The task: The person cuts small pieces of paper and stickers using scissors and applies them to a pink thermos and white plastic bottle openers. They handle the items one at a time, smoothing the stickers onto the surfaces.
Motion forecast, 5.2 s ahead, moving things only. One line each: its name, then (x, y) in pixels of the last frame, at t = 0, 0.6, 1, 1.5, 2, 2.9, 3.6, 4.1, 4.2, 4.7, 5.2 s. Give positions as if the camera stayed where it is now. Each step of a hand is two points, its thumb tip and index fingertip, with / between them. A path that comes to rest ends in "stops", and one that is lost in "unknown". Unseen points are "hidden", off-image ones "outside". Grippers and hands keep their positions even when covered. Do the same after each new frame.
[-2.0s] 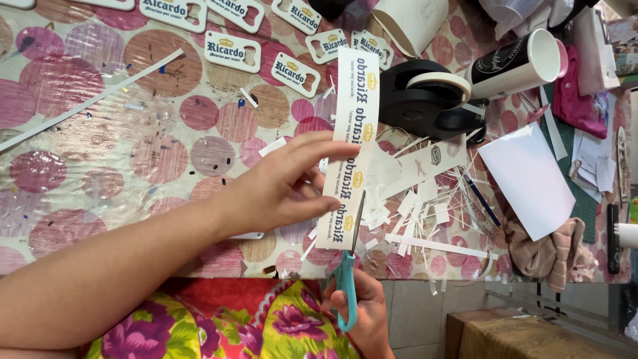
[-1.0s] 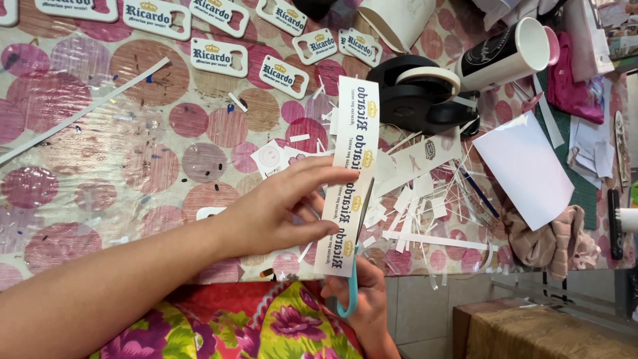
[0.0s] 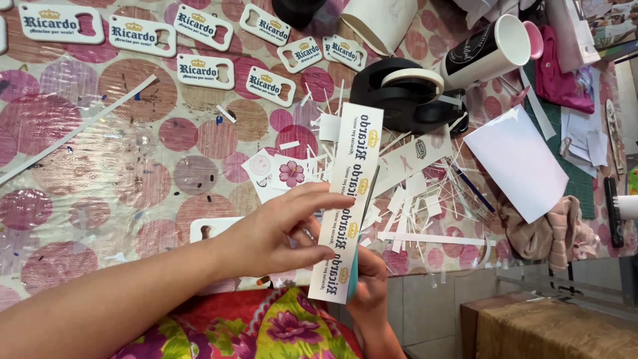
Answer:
turquoise-handled scissors: (358, 237) (350, 234) (355, 229) (356, 224) (442, 190) (429, 239) (340, 239) (351, 227) (351, 227) (354, 223) (422, 211)
printed Ricardo label paper strip: (348, 201) (333, 221) (336, 231) (336, 229) (316, 237) (332, 221) (247, 179) (258, 186) (259, 185) (259, 185) (280, 186)
left hand: (326, 254)/(350, 206) (320, 226)/(339, 183) (322, 233)/(342, 191) (323, 237)/(344, 195) (306, 225)/(340, 184) (326, 251)/(345, 196) (303, 164)/(316, 176) (311, 178)/(312, 184) (311, 178)/(320, 181) (312, 178)/(322, 177) (311, 196)/(303, 217)
right hand: (336, 266)/(328, 256) (333, 278)/(319, 261) (332, 259)/(323, 245) (332, 247)/(330, 247) (374, 202)/(402, 176) (365, 218)/(400, 210) (337, 273)/(319, 268) (346, 261)/(329, 262) (346, 261)/(330, 262) (345, 254)/(334, 265) (388, 220)/(394, 208)

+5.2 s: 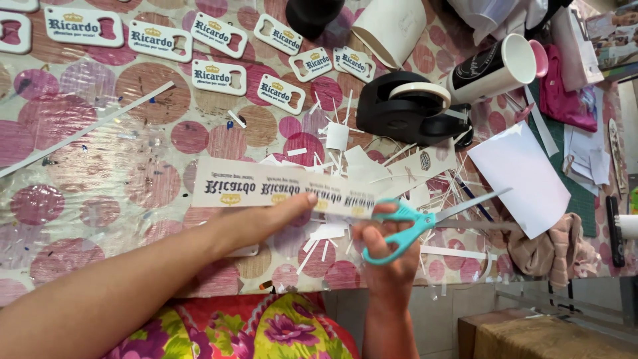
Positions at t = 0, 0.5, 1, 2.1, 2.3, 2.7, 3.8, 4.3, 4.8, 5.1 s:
turquoise-handled scissors: (426, 221) (395, 232) (392, 215) (332, 239) (332, 238) (331, 237) (331, 244) (340, 234) (344, 230) (344, 228)
printed Ricardo label paper strip: (286, 190) (275, 179) (326, 174) (320, 155) (320, 154) (321, 153) (318, 170) (331, 167) (337, 184) (334, 194)
left hand: (317, 202)/(308, 222) (301, 197)/(309, 207) (324, 204)/(306, 181) (312, 189)/(323, 154) (311, 188)/(322, 153) (312, 189)/(322, 152) (312, 186)/(321, 147) (315, 202)/(329, 158) (320, 215)/(337, 172) (323, 217)/(340, 173)
right hand: (392, 229)/(398, 217) (357, 255)/(356, 238) (331, 217)/(357, 201) (323, 279)/(312, 277) (324, 279)/(312, 276) (316, 271)/(312, 282) (311, 270)/(311, 283) (313, 264)/(312, 268) (323, 258)/(318, 260) (324, 262)/(320, 263)

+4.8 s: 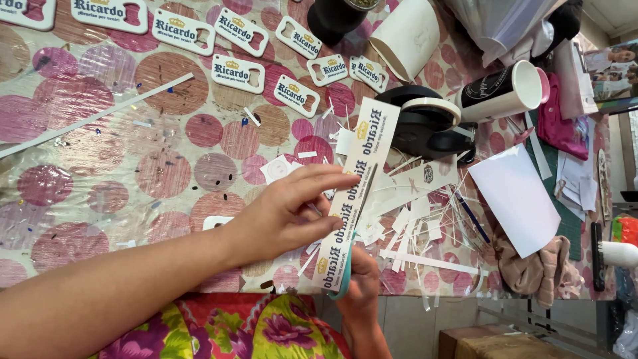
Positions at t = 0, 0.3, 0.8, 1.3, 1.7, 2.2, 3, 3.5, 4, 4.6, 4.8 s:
turquoise-handled scissors: (351, 239) (352, 237) (348, 235) (352, 233) (370, 217) (351, 256) (351, 249) (431, 221) (290, 235) (286, 219) (287, 218)
printed Ricardo label paper strip: (354, 194) (351, 204) (342, 223) (344, 227) (320, 215) (325, 194) (327, 208) (334, 215) (252, 167) stops
left hand: (334, 224)/(356, 183) (338, 226)/(359, 185) (332, 208)/(349, 173) (336, 218)/(353, 184) (331, 204)/(345, 188) (324, 189)/(338, 175) (327, 206)/(342, 197) (320, 215)/(308, 219) (241, 167)/(227, 185) (246, 167)/(229, 182) (246, 167)/(230, 182)
right hand: (329, 266)/(323, 267) (330, 269)/(325, 270) (327, 269)/(319, 272) (331, 262)/(329, 270) (342, 239)/(336, 252) (341, 293)/(336, 292) (335, 279)/(336, 289) (361, 225)/(387, 201) (287, 272)/(282, 277) (283, 255)/(283, 264) (284, 254)/(286, 264)

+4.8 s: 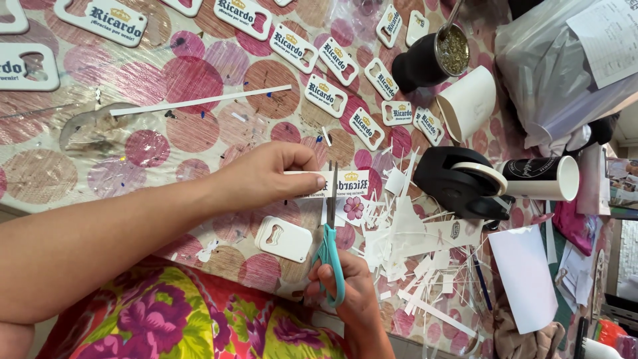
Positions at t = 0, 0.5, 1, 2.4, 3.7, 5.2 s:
turquoise-handled scissors: (329, 233) (332, 236) (328, 233) (322, 236) (384, 214) (331, 234)
printed Ricardo label paper strip: (327, 183) (313, 183) (312, 184) (322, 183) (316, 211) (311, 192)
left hand: (324, 180)/(306, 189) (323, 178)/(305, 188) (324, 180)/(303, 189) (319, 181)/(298, 190) (323, 211)/(309, 215) (320, 187)/(294, 192)
right hand: (321, 267)/(315, 276) (324, 269)/(313, 277) (318, 266)/(313, 276) (314, 269)/(305, 275) (327, 232)/(338, 221) (318, 269)/(315, 278)

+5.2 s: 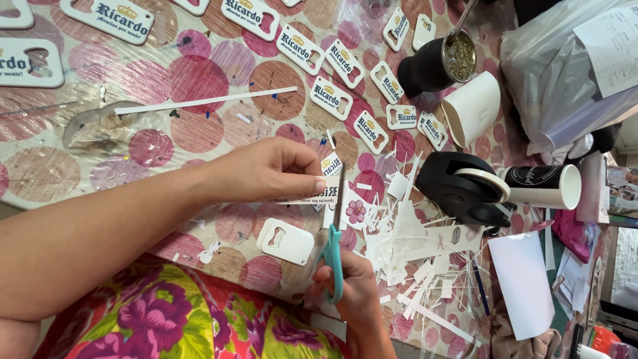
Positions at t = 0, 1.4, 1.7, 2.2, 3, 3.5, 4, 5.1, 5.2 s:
turquoise-handled scissors: (334, 234) (328, 228) (328, 228) (327, 229) (327, 229) (338, 224) (395, 206) (353, 217) (353, 217)
printed Ricardo label paper strip: (317, 191) (329, 180) (328, 179) (314, 180) (314, 179) (310, 169) (315, 175) (341, 248) (371, 253)
left hand: (326, 187)/(299, 191) (323, 178)/(309, 187) (321, 179)/(306, 188) (324, 178)/(310, 189) (322, 179)/(310, 190) (324, 172)/(310, 180) (321, 188)/(319, 170) (320, 252)/(328, 229) (291, 265)/(307, 220)
right hand: (321, 269)/(317, 278) (316, 262)/(308, 268) (315, 261)/(311, 270) (315, 263)/(309, 271) (314, 262)/(310, 272) (326, 259)/(318, 268) (349, 233)/(347, 217) (362, 253)/(356, 250) (378, 253)/(375, 250)

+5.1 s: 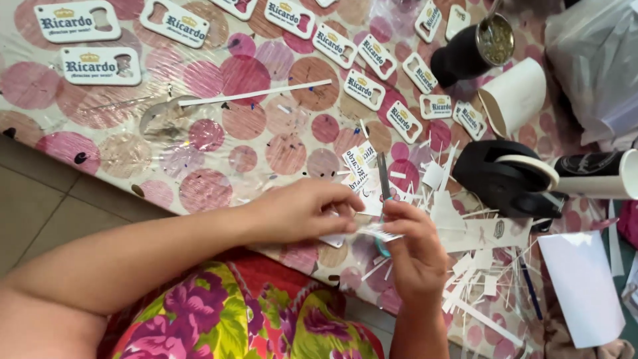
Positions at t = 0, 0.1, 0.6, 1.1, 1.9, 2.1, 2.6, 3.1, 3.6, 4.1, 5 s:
printed Ricardo label paper strip: (373, 228) (403, 233) (405, 244) (387, 269) (398, 267) (396, 266) stops
blank white plastic bottle opener: (331, 238) (326, 228) (327, 204) (371, 255) (379, 254) (377, 254) (372, 248) stops
left hand: (353, 231)/(361, 211) (324, 246)/(340, 204) (323, 211)/(330, 198) (369, 263)/(375, 262) (378, 267)/(386, 251) (376, 266)/(384, 253) (382, 261)/(385, 254) (385, 262)/(383, 261) (386, 264)/(382, 261) (387, 260)/(385, 260) (388, 265)/(379, 268)
right hand: (394, 233)/(388, 230) (410, 233)/(407, 229) (409, 251)/(436, 237) (391, 276)/(396, 265) (406, 273)/(412, 265) (406, 270)/(412, 264) (398, 277)/(420, 271) (396, 277)/(419, 276) stops

